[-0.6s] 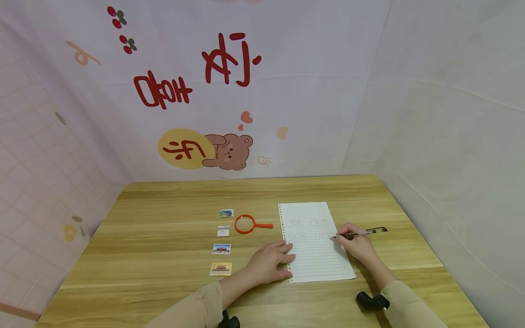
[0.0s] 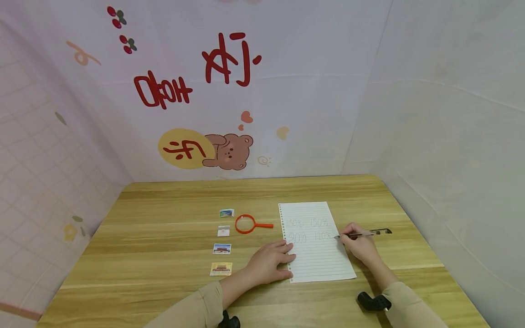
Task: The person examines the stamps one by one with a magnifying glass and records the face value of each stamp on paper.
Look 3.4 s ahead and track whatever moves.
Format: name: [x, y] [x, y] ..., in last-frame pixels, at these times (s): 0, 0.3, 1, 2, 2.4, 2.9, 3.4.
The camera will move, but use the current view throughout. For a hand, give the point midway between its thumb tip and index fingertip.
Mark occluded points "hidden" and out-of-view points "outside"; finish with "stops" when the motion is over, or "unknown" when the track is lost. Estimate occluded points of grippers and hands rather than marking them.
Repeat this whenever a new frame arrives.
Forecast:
right hand: [343, 238] [344, 236] [343, 229] [350, 225] [356, 221] [359, 220] [361, 225]

